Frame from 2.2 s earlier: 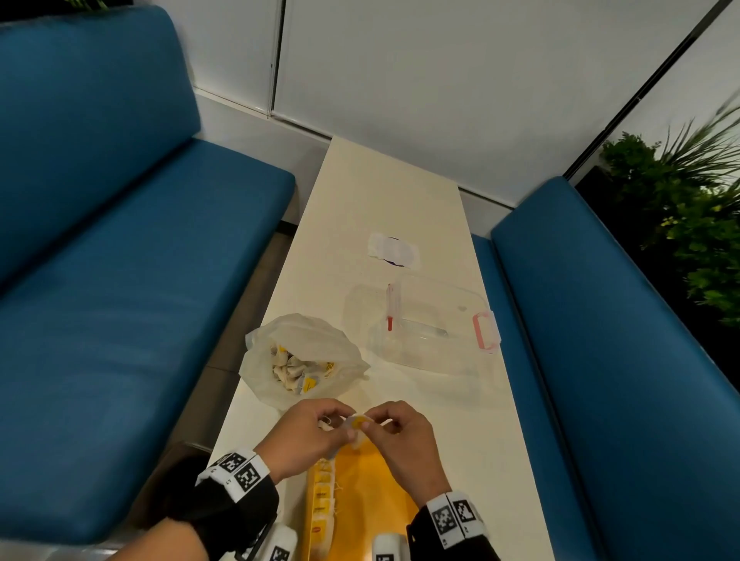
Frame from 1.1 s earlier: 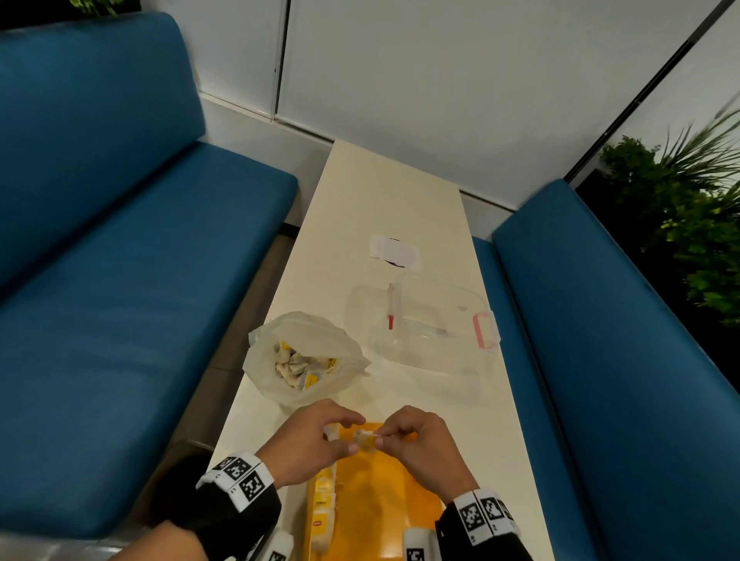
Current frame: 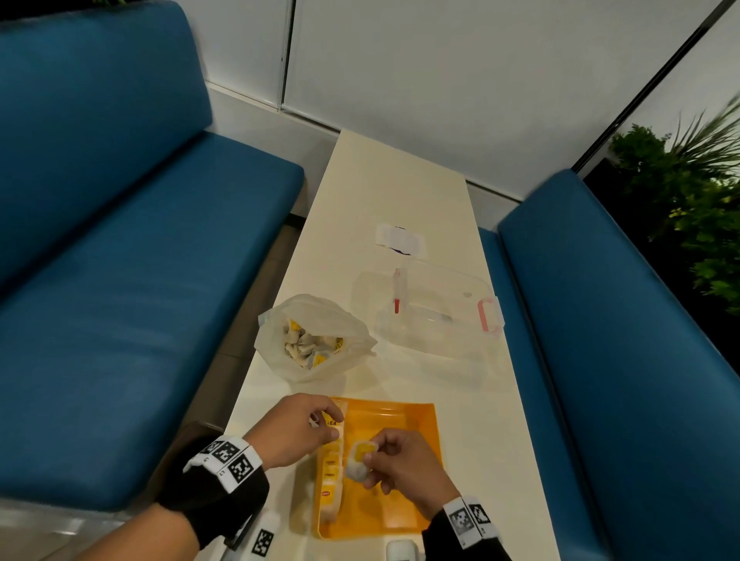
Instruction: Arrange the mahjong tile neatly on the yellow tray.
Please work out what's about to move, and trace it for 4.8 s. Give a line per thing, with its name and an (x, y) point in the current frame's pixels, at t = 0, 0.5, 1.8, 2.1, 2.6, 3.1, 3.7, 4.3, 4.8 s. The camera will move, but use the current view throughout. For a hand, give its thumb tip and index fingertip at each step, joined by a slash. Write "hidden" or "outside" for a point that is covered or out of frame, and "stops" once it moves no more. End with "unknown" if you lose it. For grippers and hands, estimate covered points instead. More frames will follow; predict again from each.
tea bag with yellow tag: (360, 460) (334, 512) hidden (327, 515) (327, 515) (327, 515) (327, 515) (327, 515) hidden
tea bag with yellow tag: hidden hidden hidden (319, 437) (340, 416) (343, 413) (348, 410) (347, 486) (332, 519)
left hand: (338, 431)/(343, 421) (333, 461)/(339, 437) (335, 431)/(334, 430) (324, 377)/(340, 413) (343, 404)/(354, 405) (343, 412)/(347, 391) (353, 420)/(354, 423) (330, 452)/(334, 435) (330, 451)/(334, 436)
right hand: (363, 456)/(368, 456) (338, 516)/(341, 503) (332, 500)/(344, 480) (334, 430)/(339, 421) (343, 415)/(346, 414) (351, 411)/(352, 380) (358, 406)/(363, 407) (352, 483)/(354, 476) (335, 514)/(333, 506)

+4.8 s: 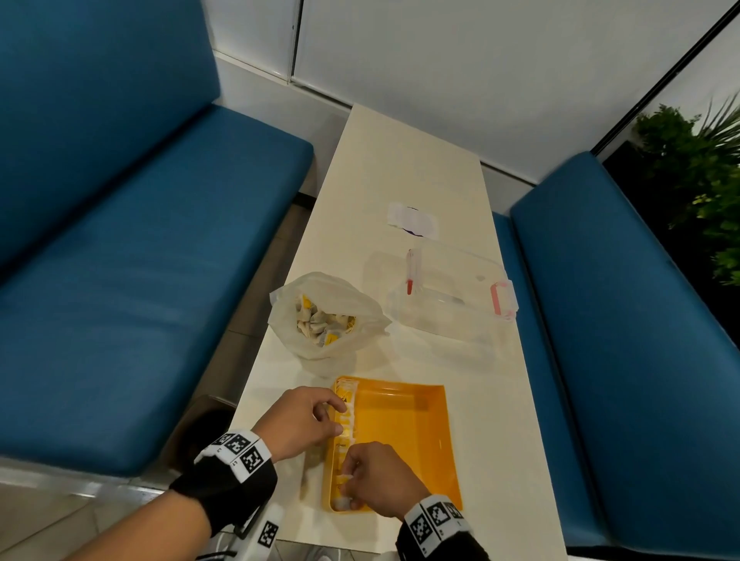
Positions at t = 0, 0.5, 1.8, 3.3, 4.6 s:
translucent plastic bag: (325, 317) (325, 317) (329, 305) (344, 304) (352, 299)
left hand: (342, 427)/(346, 413) (342, 428)/(347, 412) (328, 333)/(333, 306) (359, 331)/(360, 322) (371, 315)/(374, 325)
right hand: (346, 487)/(344, 480) (335, 509)/(349, 480) (376, 299)/(376, 308) (392, 312)/(393, 319) (406, 312)/(406, 322)

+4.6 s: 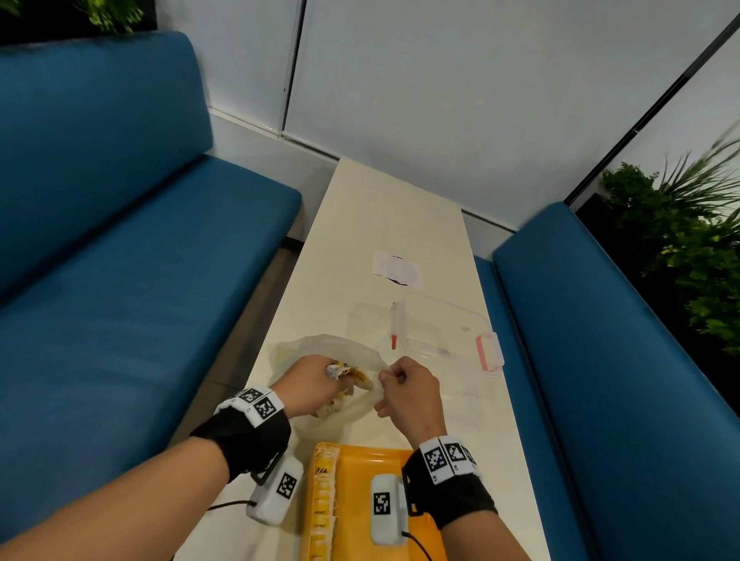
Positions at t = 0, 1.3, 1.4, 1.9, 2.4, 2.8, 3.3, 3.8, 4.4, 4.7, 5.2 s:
translucent plastic bag: (331, 370) (310, 385) stops
bunch of tea bags: (346, 376) (327, 395) (327, 398) (335, 402) (318, 406) (307, 447) (312, 498) (313, 505) (312, 505) (314, 501) (317, 481)
tea bag with yellow tag: hidden (338, 435) (337, 439) (346, 444) (370, 464) (369, 470) (347, 470) (343, 463) (343, 456) (344, 458) hidden
left hand: (353, 378)/(356, 388) (338, 388)/(349, 380) (337, 390)/(346, 381) (348, 397)/(357, 388) (329, 402)/(336, 390) (318, 444)/(327, 434) (325, 499)/(333, 488) (326, 505)/(333, 491) (322, 506)/(334, 490) (325, 500)/(335, 486) (333, 484)/(341, 471)
right hand: (390, 374)/(389, 384) (345, 430)/(345, 418) (346, 426)/(344, 421) (350, 447)/(352, 438) (373, 461)/(368, 456) (382, 459)/(375, 462) (364, 458)/(356, 459) (356, 452)/(355, 456) (354, 442)/(354, 437) (353, 442)/(358, 439) (351, 462)/(351, 453)

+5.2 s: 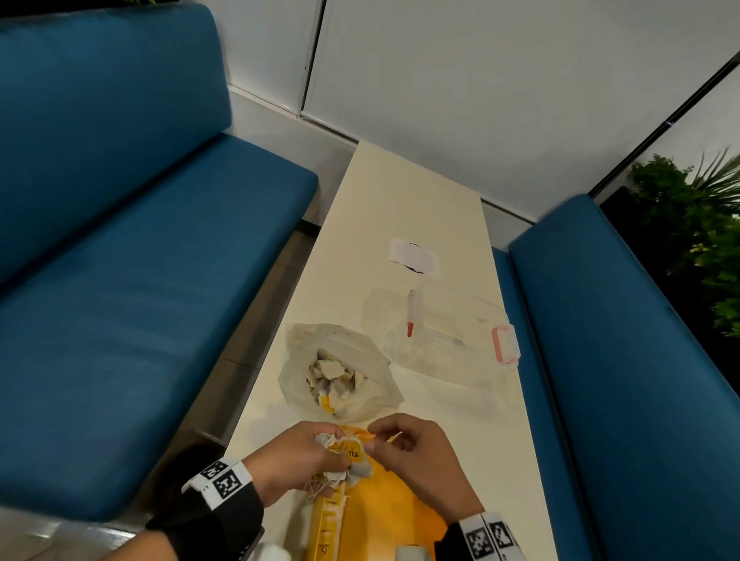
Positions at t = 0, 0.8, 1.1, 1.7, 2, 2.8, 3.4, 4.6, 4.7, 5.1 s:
tea bag with yellow tag: (360, 459) (381, 461) (367, 475) (361, 454) (363, 447) hidden hidden (362, 445) stops
tea bag with yellow tag: hidden hidden hidden hidden hidden hidden (359, 441) (361, 463) (362, 460) (362, 455)
right hand: (367, 445)/(368, 436) (392, 459)/(393, 458) (375, 470)/(379, 467) (371, 464)/(370, 456) (371, 457)/(370, 449) (371, 443)/(371, 442) (374, 440)/(376, 441) (371, 467)/(371, 462) (367, 470)/(367, 461) (361, 466)/(364, 461)

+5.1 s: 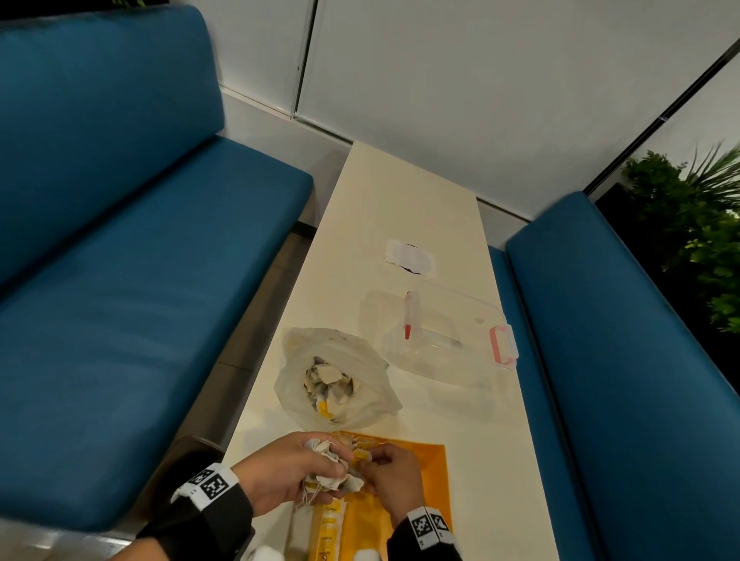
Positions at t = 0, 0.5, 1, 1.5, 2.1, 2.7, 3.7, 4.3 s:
tea bag with yellow tag: hidden hidden (347, 473) (362, 477) (374, 484) (359, 486) (357, 468) hidden
left hand: (343, 473)/(352, 461) (341, 472)/(350, 461) (346, 453)/(353, 450) (339, 453)/(348, 452) (336, 459)/(344, 458) (336, 458)/(344, 456) (339, 448)/(346, 453) (357, 426)/(366, 453)
right hand: (360, 471)/(363, 466) (368, 465)/(370, 456) (346, 485)/(347, 465) (364, 475)/(375, 476) (376, 494)/(384, 487) (369, 495)/(367, 483) (367, 466)/(366, 460) (350, 467)/(351, 455)

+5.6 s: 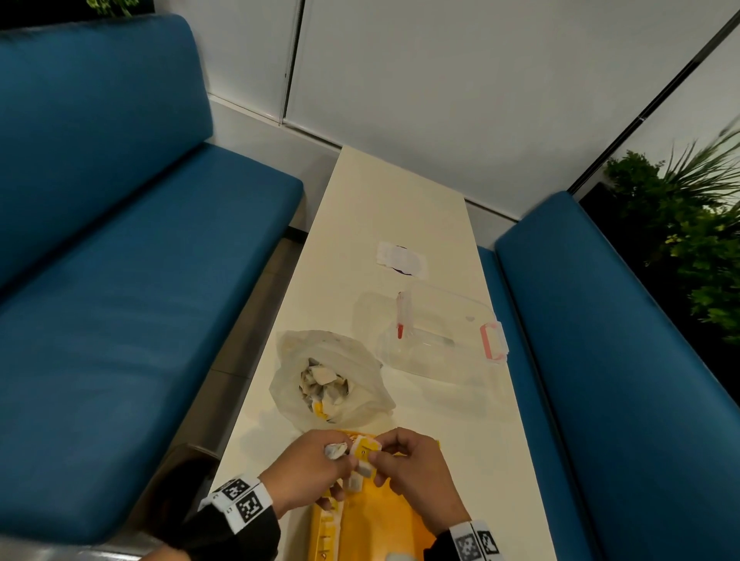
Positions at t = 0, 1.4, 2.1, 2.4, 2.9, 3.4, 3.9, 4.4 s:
bunch of tea bags: (335, 468) (316, 469) (322, 470) (332, 462) (334, 471) (330, 470) (328, 449) (332, 443)
tea bag with yellow tag: (364, 452) (352, 491) stops
tea bag with yellow tag: hidden hidden hidden hidden (340, 451) (356, 452) (364, 444) (375, 444)
left hand: (355, 458)/(359, 464) (338, 458)/(342, 459) (350, 431)/(353, 456) (347, 409)/(366, 462) (348, 410)/(368, 459) (348, 425)/(364, 456) (360, 443)/(359, 445) (356, 431)/(354, 437)
right hand: (372, 457)/(373, 454) (361, 494)/(364, 485) (369, 460)/(372, 459) (352, 456)/(353, 444) (350, 462)/(345, 449) (369, 448)/(367, 447) (367, 446)/(372, 439) (376, 443)/(380, 440)

